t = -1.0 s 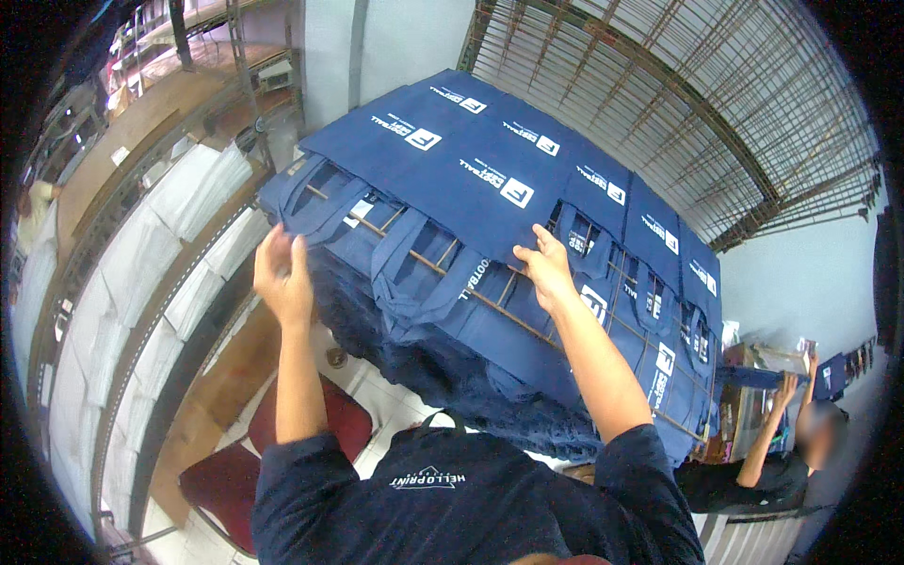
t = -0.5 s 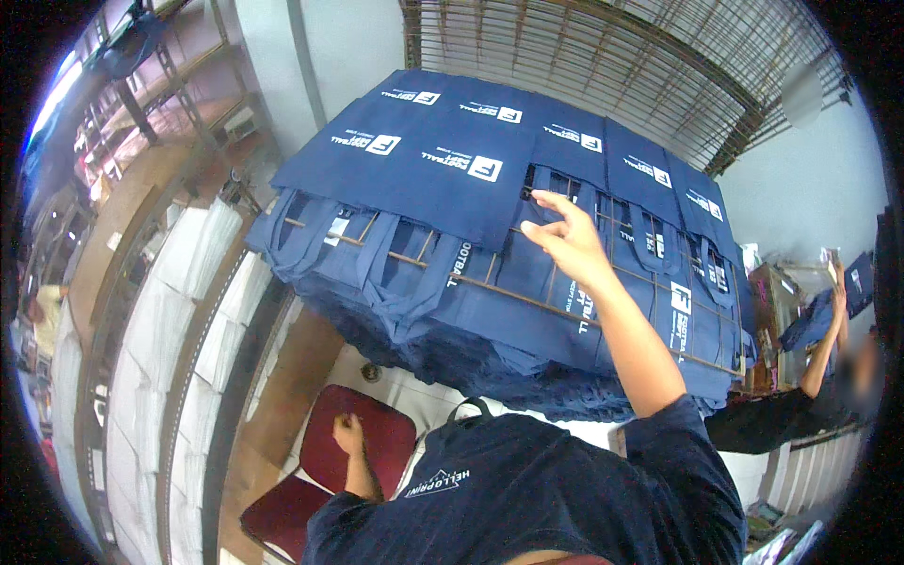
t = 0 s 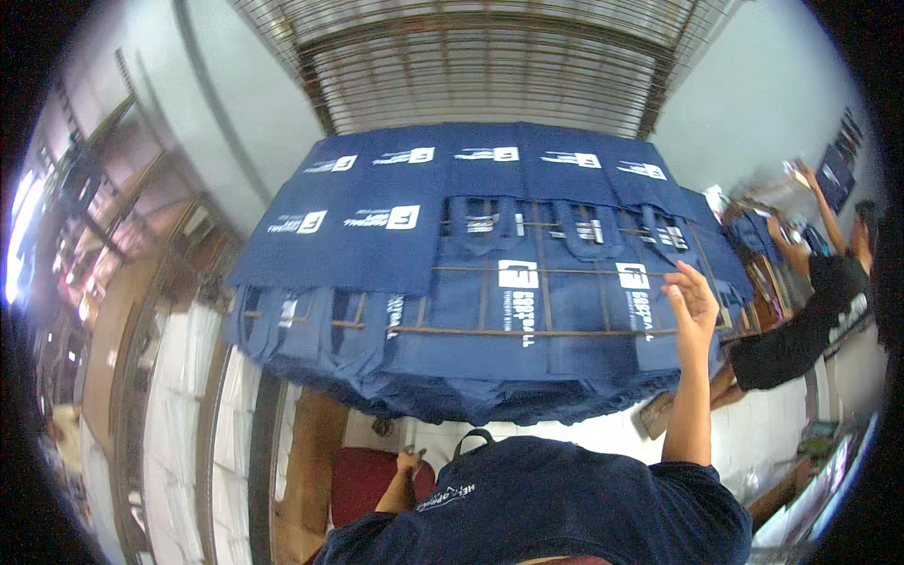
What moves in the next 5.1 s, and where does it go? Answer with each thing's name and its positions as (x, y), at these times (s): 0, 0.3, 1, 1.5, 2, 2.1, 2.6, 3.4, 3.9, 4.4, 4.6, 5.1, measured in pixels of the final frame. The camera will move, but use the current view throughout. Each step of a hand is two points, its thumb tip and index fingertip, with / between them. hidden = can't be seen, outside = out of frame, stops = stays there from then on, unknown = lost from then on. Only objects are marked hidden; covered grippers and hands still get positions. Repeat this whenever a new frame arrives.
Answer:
left hand: (429, 451)/(421, 446) (433, 434)/(422, 430) (468, 467)/(455, 469) (414, 394)/(393, 386) (428, 292)/(389, 282) (429, 289)/(391, 280) (433, 283)/(396, 280) (474, 502)/(451, 506) (502, 505)/(480, 510) (521, 490)/(504, 486) (506, 503)/(493, 498) (520, 439)/(511, 427)
right hand: (671, 288)/(678, 263) (743, 302)/(747, 291) (702, 327)/(695, 288) (704, 327)/(693, 289) (711, 314)/(697, 281) (709, 314)/(696, 281) unknown

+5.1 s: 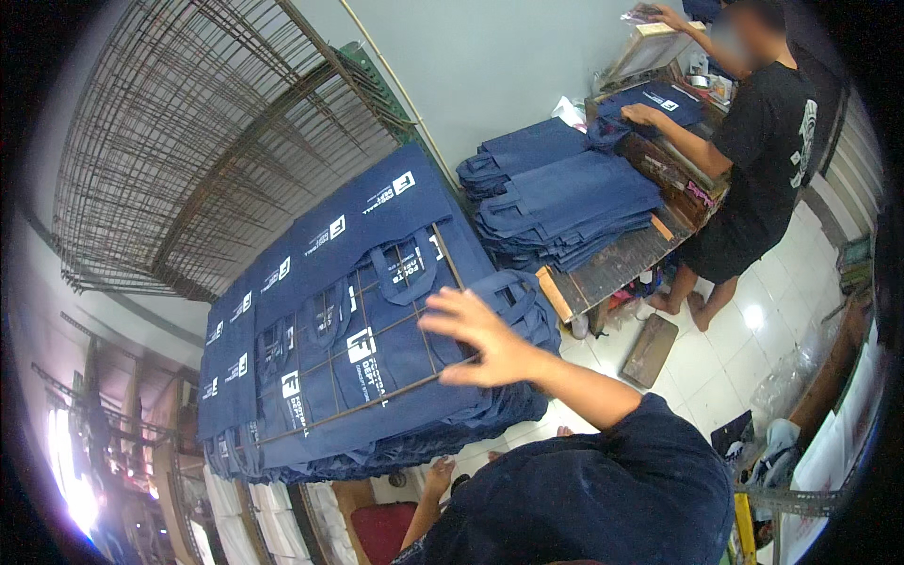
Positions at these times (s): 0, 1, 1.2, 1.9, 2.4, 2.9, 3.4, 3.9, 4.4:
navy tote bag with white logo: (653, 105) (597, 169) (601, 180) (633, 149) (260, 257) (261, 331) (289, 347) (286, 351) (275, 357)
left hand: (455, 470)/(449, 461) (430, 527)/(429, 527) (427, 537)/(428, 537) (448, 520)/(440, 521) (425, 503)/(424, 505) (424, 497)/(426, 501) (416, 500)/(418, 502) (426, 501)/(428, 505) (422, 497)/(423, 497)
right hand: (450, 370)/(436, 313) (622, 214)/(633, 219) (630, 223)/(633, 227) (634, 138)/(624, 111) (211, 312)/(183, 265) (268, 326)/(262, 282) (318, 331)/(317, 297) (319, 334)/(321, 301) (325, 330)/(322, 304)

